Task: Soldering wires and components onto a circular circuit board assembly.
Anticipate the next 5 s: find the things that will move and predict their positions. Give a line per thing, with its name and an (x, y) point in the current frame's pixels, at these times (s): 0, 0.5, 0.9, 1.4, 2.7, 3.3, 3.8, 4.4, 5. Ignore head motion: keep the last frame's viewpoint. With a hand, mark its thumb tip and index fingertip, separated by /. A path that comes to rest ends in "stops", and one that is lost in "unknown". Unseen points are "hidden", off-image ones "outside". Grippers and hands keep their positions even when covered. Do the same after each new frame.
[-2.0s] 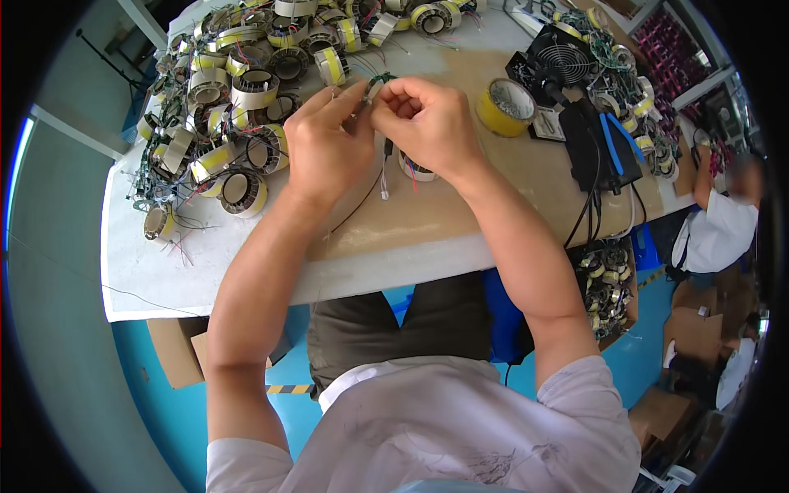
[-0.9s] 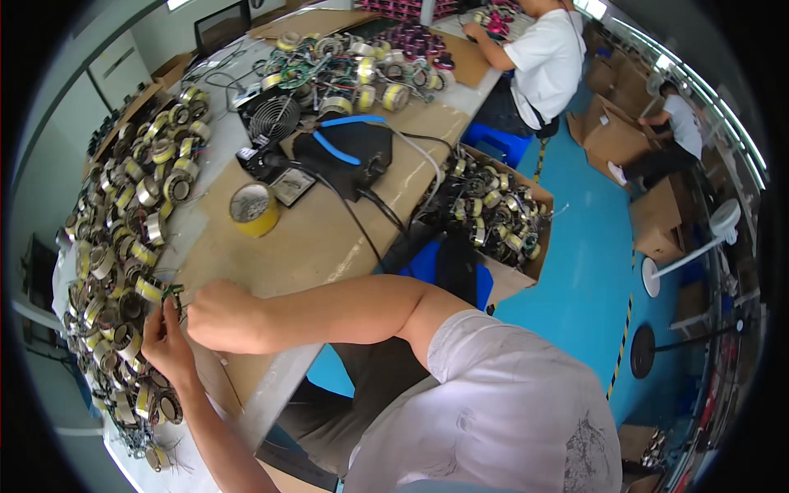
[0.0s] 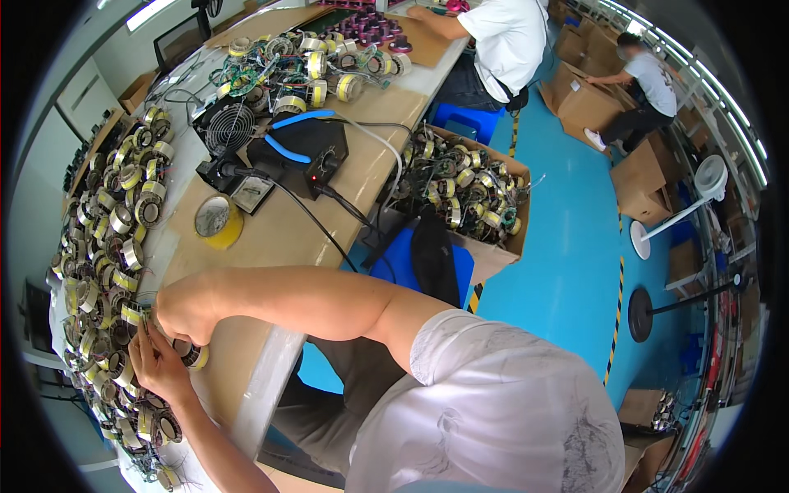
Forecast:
green ring circuit board with wires: (148, 316) (152, 315) (156, 315) (160, 314) (150, 305) (151, 304) (150, 302) (152, 304) (163, 306)
yellow-taped motor stator: (192, 352) (192, 352) (189, 354) (185, 355) (184, 343) (183, 341) (186, 337) (190, 322) (190, 322)
left hand: (148, 327)/(139, 320) (163, 331)/(154, 317) (175, 332)/(157, 312) (159, 319)/(139, 307) (151, 325)/(142, 313) (151, 319)/(151, 314) (150, 320)/(150, 315) (163, 317)/(152, 312) (175, 319)/(165, 312)
right hand: (196, 336)/(196, 339) (197, 343)/(197, 338) (198, 364)/(193, 359) (183, 342)/(183, 345) (159, 320)/(158, 316) (155, 314)/(160, 307) (156, 310)/(164, 305) (168, 299)/(171, 294) (163, 291)/(168, 287)

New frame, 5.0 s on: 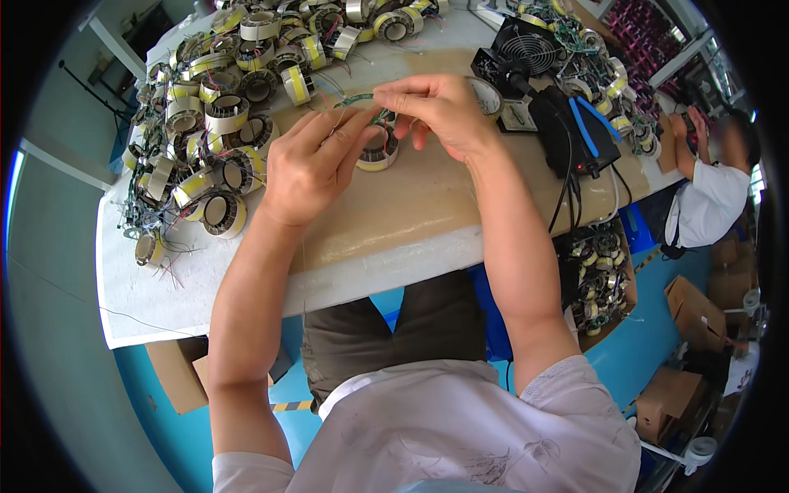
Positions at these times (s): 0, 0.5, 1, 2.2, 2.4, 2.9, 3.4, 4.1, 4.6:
left hand: (366, 129)/(368, 113) (291, 97)/(281, 83) (320, 110)/(316, 110) (333, 110)/(334, 109) (332, 109)/(332, 108) (327, 108)/(332, 108) (336, 112)/(336, 110) (337, 114)/(336, 112) (344, 119)/(342, 116)
right hand: (382, 96)/(376, 97) (378, 94)/(373, 90) (378, 96)/(375, 90) (401, 138)/(393, 131) (386, 124)/(381, 124) (378, 126)/(378, 123) (380, 125)/(380, 122) (382, 141)/(381, 135) (400, 121)/(402, 121)

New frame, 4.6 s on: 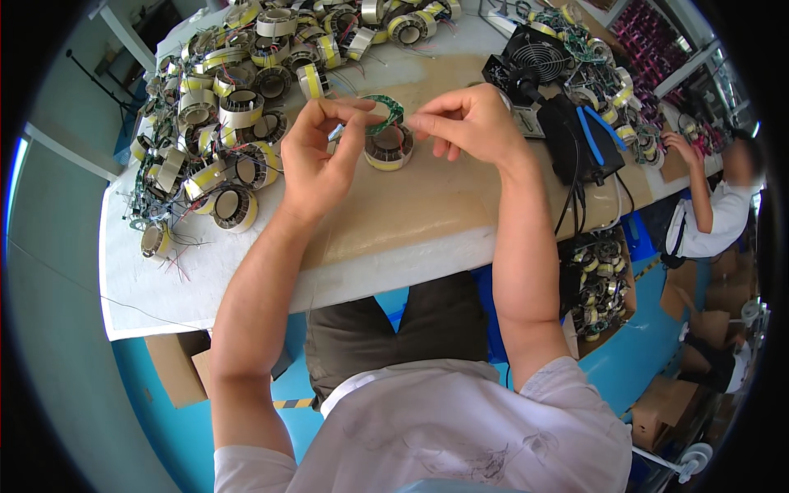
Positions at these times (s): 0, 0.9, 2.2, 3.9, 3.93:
black soldering iron: (534, 95) (548, 137) (470, 174) (486, 166) (488, 161)
right hand: (415, 123)/(416, 123) (545, 145)/(564, 141) (482, 182)/(480, 163) (493, 175)/(494, 156) (491, 171)/(495, 152)

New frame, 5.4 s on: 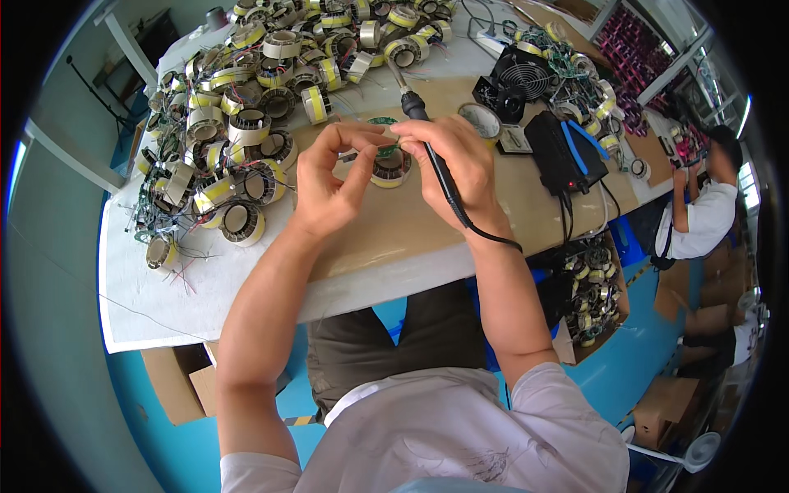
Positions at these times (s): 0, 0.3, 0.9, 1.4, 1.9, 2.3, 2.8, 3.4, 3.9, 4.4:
black soldering iron: (420, 120) (410, 120) (423, 113) (495, 155) (480, 168) (476, 168) stops
left hand: (372, 150)/(373, 142) (367, 147)/(368, 142) (374, 144)/(373, 138) (371, 147)/(367, 146) (362, 150)/(359, 151) stops
right hand: (418, 142)/(403, 127) (407, 143)/(397, 127) (416, 133)/(406, 114) (507, 165)/(497, 138) (496, 170)/(482, 152) (490, 169)/(478, 155) stops

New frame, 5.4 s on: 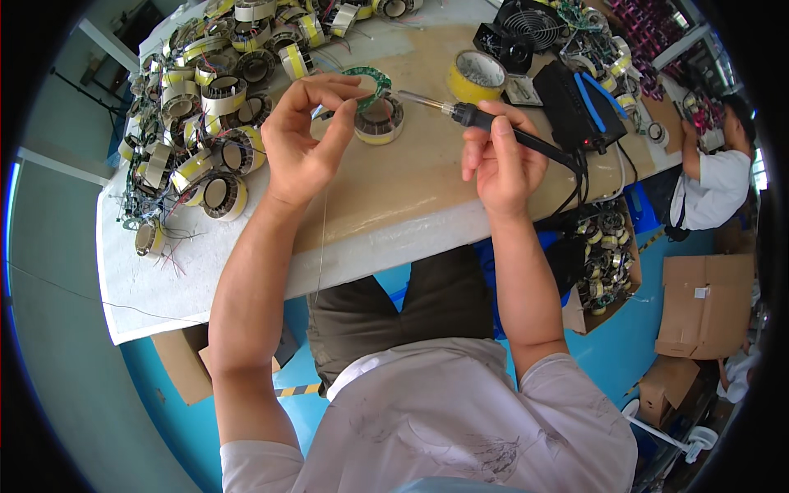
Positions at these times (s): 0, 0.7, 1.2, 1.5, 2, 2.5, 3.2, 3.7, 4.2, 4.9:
green ring circuit board with wires: (366, 89) (367, 87) (363, 89) (368, 91) (357, 89) (655, 94) hidden hidden hidden hidden
yellow-taped motor stator: (378, 120) (378, 120) (378, 120) (378, 120) (378, 120) (628, 113) hidden hidden hidden hidden
black soldering iron: (481, 120) (498, 111) (556, 100) (532, 65) stops
thin solder wire: (323, 234) (322, 233) (322, 231) (326, 230) (298, 225) (309, 219) (322, 238) (333, 254) hidden hidden
yellow-taped motor stator: (295, 62) (295, 62) (295, 62) (295, 62) (295, 62) (295, 62) (295, 62) (301, 56) (350, 90) (347, 106)
left hand: (348, 105)/(346, 106) (349, 104)/(344, 105) (353, 109)/(346, 111) (355, 110)/(349, 111) (331, 104)/(327, 108) (285, 76)/(287, 89) (362, 130)/(386, 135) (400, 157)/(389, 167) (363, 111)/(360, 101) (149, 135)/(138, 135)
right hand: (497, 120)/(484, 104) (512, 115)/(503, 98) (545, 92)/(551, 84) (519, 62)/(516, 62) (369, 124)/(381, 118) (654, 104)/(642, 96) (647, 85)/(647, 84) (301, 71)/(339, 57) (373, 109)/(369, 91) (352, 129)/(363, 106)

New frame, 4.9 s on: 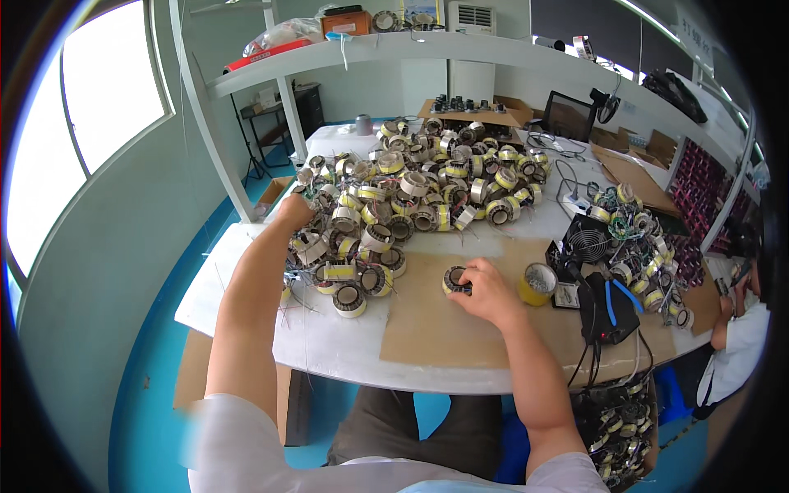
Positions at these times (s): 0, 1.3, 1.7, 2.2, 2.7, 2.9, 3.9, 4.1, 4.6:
yellow-taped motor stator: (457, 282) (468, 286) (467, 287) (476, 283) (478, 287) (478, 287) (478, 287) (478, 287) hidden
green ring circuit board with wires: hidden hidden (313, 208) (314, 131) (462, 281) (457, 265) (434, 242) (436, 242) (455, 259)
left hand: (309, 217)/(301, 210) (324, 216)/(315, 216) (316, 201)/(306, 201) (304, 144)/(302, 138) (457, 277)/(449, 279) (452, 260)/(455, 268) (412, 242)/(419, 238) (413, 237)/(419, 236) (444, 259)/(442, 257)
right hand: (454, 298)/(467, 286) (465, 306)/(476, 291) (466, 304)/(475, 290) (473, 301)/(483, 288) (484, 261)/(471, 253) (469, 267)/(463, 255) (448, 260)/(454, 254) (442, 266)/(447, 265) (463, 280)/(457, 271)

